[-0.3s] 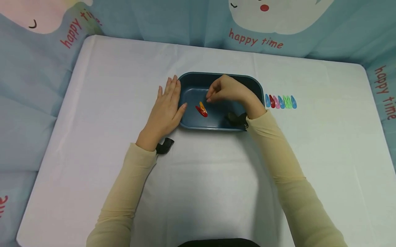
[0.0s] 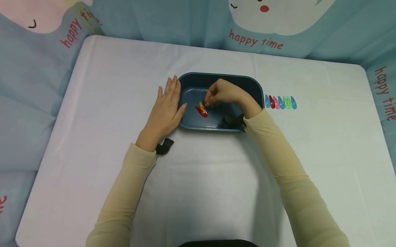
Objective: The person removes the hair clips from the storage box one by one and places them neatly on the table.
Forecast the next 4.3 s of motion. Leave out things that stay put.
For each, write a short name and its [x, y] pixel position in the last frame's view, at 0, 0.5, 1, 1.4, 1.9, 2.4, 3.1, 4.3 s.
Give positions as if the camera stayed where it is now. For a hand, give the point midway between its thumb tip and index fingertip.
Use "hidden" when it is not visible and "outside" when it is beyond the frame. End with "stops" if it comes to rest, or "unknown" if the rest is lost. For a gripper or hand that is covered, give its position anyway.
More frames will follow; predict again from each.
red hair clip: [201, 111] [201, 111] [202, 111] [204, 108] [208, 107] [211, 106] [216, 104] [245, 97]
right hand: [202, 103] [201, 108] [200, 110] [202, 107] [206, 107] [209, 106] [215, 103] [244, 98]

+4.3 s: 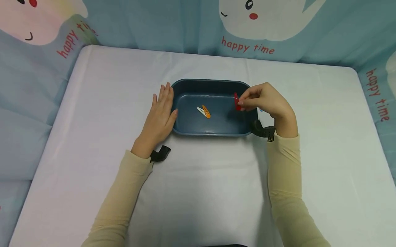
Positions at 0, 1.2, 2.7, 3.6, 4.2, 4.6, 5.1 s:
red hair clip: [237, 102] [268, 96] [288, 103] [290, 106] stops
right hand: [236, 103] [268, 97] [289, 103] [291, 105] [293, 106] [293, 104] [287, 99]

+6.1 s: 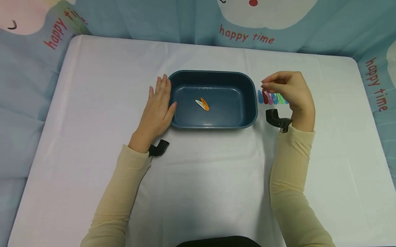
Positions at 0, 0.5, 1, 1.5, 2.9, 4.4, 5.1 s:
right hand: [261, 83] [241, 83] [221, 86] [210, 87] [202, 104] [204, 99] [207, 97]

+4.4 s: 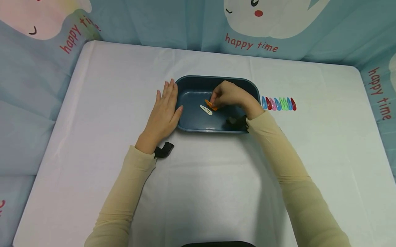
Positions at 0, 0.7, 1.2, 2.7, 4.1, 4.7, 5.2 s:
orange hair clip: [211, 105] [214, 102] [221, 98] [250, 89] [271, 87] [282, 89] [289, 92]
right hand: [209, 103] [212, 101] [220, 98] [249, 90] [271, 88] [283, 89] [288, 93]

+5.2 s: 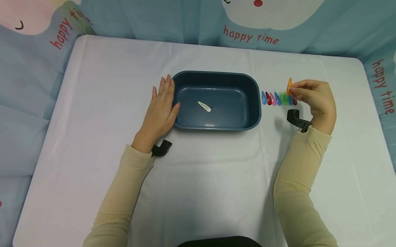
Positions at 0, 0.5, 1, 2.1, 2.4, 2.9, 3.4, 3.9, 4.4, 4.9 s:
orange hair clip: [290, 86] [293, 88] [297, 91] [298, 99] stops
right hand: [289, 88] [292, 89] [295, 92] [298, 98] [297, 98] [298, 98] [300, 97] [296, 88] [286, 83] [266, 83]

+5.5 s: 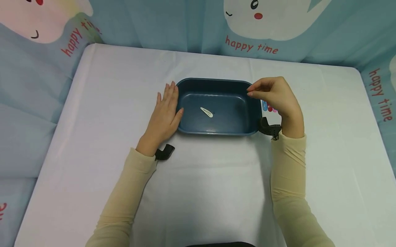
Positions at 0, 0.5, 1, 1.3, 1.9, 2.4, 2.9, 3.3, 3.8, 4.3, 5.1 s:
white hair clip: [207, 112] [207, 112] [207, 112] [207, 112] [207, 112] [206, 112] [207, 112] [207, 111] [206, 107] [211, 101] [231, 101]
right hand: [246, 91] [222, 93] [210, 97] [208, 101] [205, 109] [203, 111] [203, 112] [204, 111] [204, 107] [209, 101] [230, 101]

